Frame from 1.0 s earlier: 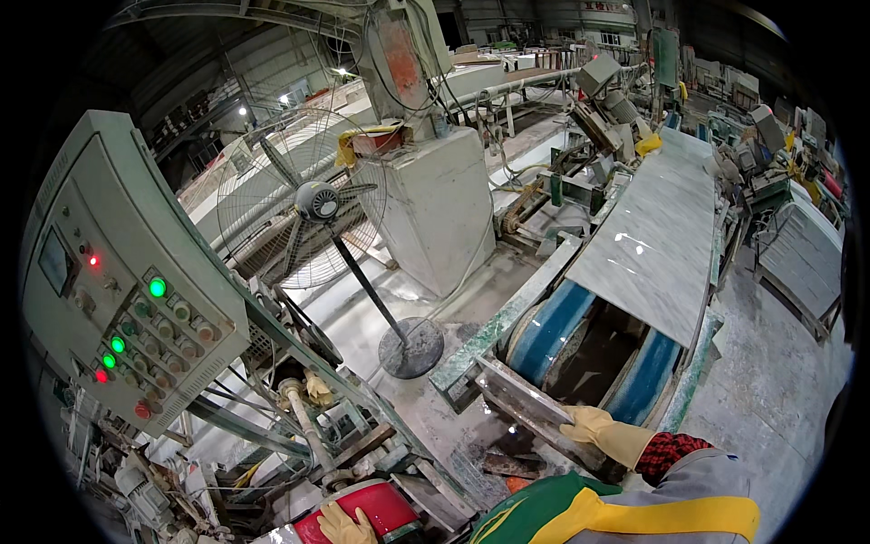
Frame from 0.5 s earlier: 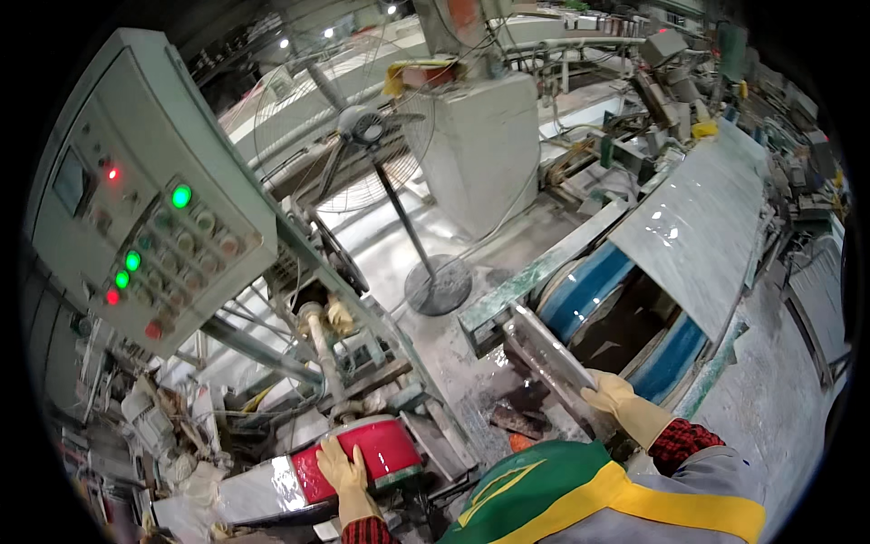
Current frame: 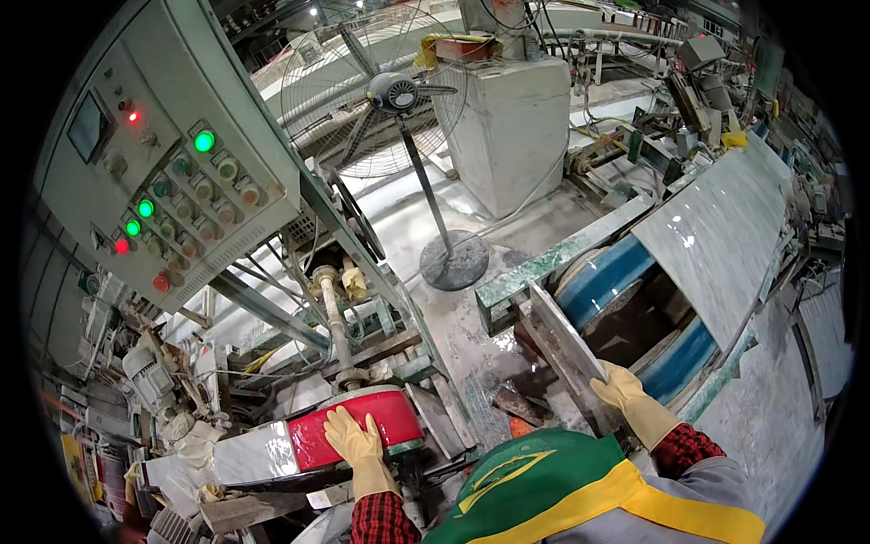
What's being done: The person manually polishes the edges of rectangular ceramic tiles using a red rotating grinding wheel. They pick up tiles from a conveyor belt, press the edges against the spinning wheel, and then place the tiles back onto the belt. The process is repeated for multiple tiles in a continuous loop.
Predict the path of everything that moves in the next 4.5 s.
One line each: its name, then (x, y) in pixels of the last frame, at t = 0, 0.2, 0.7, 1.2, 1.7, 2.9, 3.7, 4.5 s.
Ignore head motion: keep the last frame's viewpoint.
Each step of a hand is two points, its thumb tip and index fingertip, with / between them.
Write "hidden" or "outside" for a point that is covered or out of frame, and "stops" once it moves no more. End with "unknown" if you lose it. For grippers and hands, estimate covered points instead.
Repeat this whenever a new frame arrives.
rectangular grey marbled ceramic tile: (565, 335) (565, 334) (567, 336) (564, 344) (415, 382) (352, 429) (350, 427) (337, 422)
left hand: (369, 417)/(338, 408) (366, 418)/(335, 410) (360, 420)/(330, 412) (354, 423)/(338, 414) (427, 414)/(435, 394) (365, 454)/(390, 448) (330, 435)/(309, 420) (389, 414)/(368, 382)
right hand: (593, 382)/(594, 362) (593, 381)/(594, 360) (594, 383)/(592, 363) (596, 381)/(601, 368) (471, 386)/(471, 377) (422, 376)/(442, 375) (401, 405)/(416, 389) (656, 334)/(670, 309)

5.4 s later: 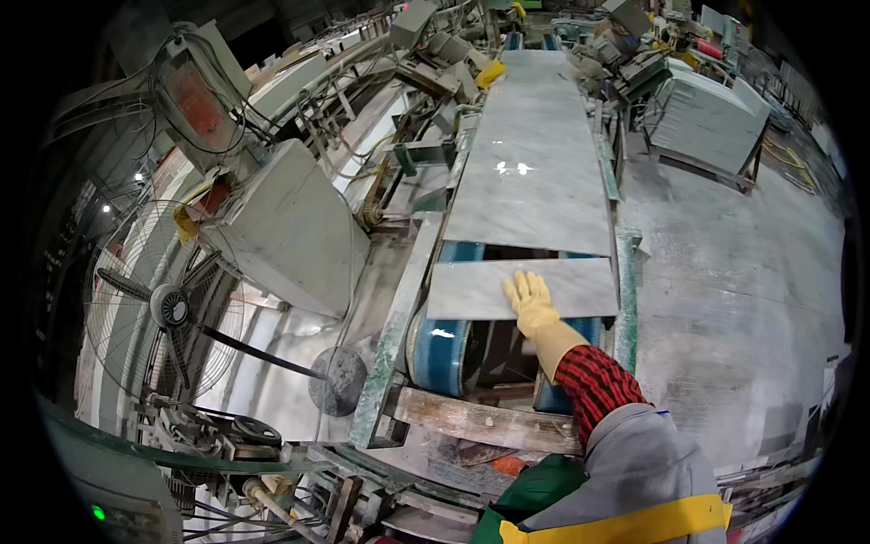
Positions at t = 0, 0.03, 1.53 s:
rectangular grey marbled ceramic tile: (522, 288) (524, 294) (502, 327)
right hand: (524, 307)/(509, 279) (524, 313)/(508, 285) (520, 339)/(499, 309)

